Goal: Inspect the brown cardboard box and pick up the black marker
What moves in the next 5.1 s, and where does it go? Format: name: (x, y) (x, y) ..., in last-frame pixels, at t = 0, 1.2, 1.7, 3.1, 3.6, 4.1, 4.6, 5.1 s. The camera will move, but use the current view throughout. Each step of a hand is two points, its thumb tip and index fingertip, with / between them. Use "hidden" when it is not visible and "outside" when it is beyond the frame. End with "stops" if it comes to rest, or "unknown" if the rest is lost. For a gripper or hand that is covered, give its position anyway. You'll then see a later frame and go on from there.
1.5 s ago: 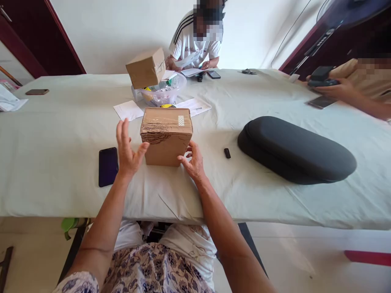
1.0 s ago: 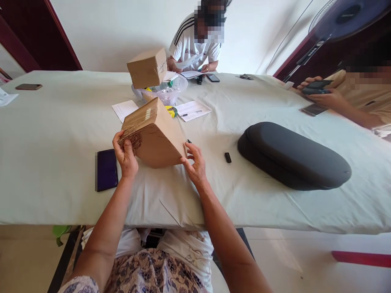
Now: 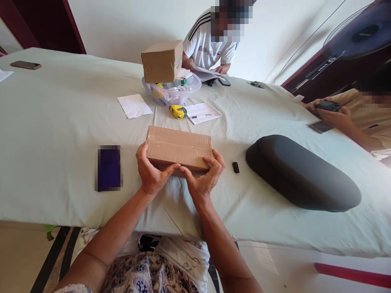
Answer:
brown cardboard box: (179, 150) (170, 138) (186, 135) (184, 129) (180, 133) (177, 138) stops
left hand: (179, 165)/(148, 145) (145, 150)/(136, 143) (145, 147)/(144, 147) (171, 160)/(156, 151) (168, 156)/(156, 150) (160, 155)/(156, 150) (157, 160)/(155, 156) (174, 163)/(154, 145)
right hand: (180, 165)/(202, 158) (202, 157)/(200, 148) (199, 159)/(205, 145) (183, 161)/(196, 147) (195, 158)/(196, 148) (186, 160)/(193, 149) (186, 167)/(186, 160) (179, 164)/(194, 154)

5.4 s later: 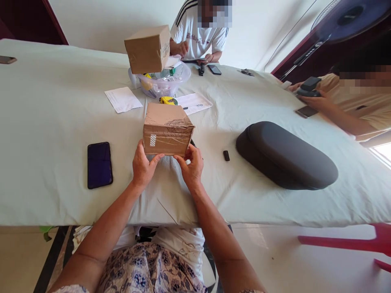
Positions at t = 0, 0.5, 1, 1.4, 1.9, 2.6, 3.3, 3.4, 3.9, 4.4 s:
brown cardboard box: (167, 130) (164, 127) (157, 130) (173, 132) (172, 133) (168, 130) (169, 126) (170, 125) (174, 128) (173, 127)
left hand: (163, 153)/(144, 138) (148, 147)/(140, 132) (144, 151)/(151, 141) (166, 159)/(171, 149) (166, 161)/(173, 154) (153, 151)/(148, 139) (150, 154)/(152, 157) (151, 154)/(153, 157) (165, 156)/(152, 152) (150, 149)/(148, 149)
right hand: (175, 154)/(183, 145) (180, 152)/(182, 149) (166, 162)/(172, 169) (179, 161)/(196, 142) (194, 154)/(191, 146) (179, 152)/(179, 146) (177, 156)/(176, 157) (179, 153)/(178, 155) (169, 155)/(186, 144) (181, 152)/(181, 150)

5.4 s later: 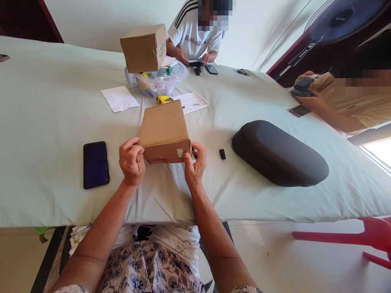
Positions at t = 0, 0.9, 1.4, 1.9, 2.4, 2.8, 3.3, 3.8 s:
brown cardboard box: (165, 133) (155, 132) (154, 130) (163, 135) (167, 137) (164, 136) stops
left hand: (141, 150)/(143, 149) (143, 146)/(141, 142) (165, 157)/(146, 136) (159, 158)/(154, 144) (147, 154)/(155, 150) (138, 145)/(140, 135) (138, 143)/(138, 134) (138, 143)/(135, 133)
right hand: (186, 152)/(188, 144) (174, 155)/(169, 153) (168, 161)/(160, 153) (175, 154)/(170, 147) (198, 145)/(198, 143) (195, 146)/(196, 146) (194, 146)/(195, 145) (191, 147)/(194, 144)

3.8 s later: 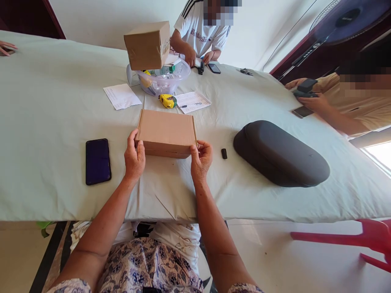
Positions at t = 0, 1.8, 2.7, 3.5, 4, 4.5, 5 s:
brown cardboard box: (167, 133) (166, 128) (160, 125) (171, 130) (171, 130) (170, 132) (170, 128)
black marker: (195, 148) (195, 148) (195, 148) (194, 149) (193, 149) (213, 151) (163, 170)
left hand: (141, 141)/(138, 131) (89, 153)/(85, 150) (166, 140)/(145, 119) (155, 146)/(154, 129) (156, 145)/(157, 131) (153, 144)/(157, 132) (161, 150)/(156, 131)
right hand: (193, 145)/(196, 143) (191, 145)/(189, 144) (169, 155)/(169, 156) (188, 146)/(188, 135) (189, 149)/(190, 144) (215, 158)/(211, 147) (155, 174)/(158, 172)

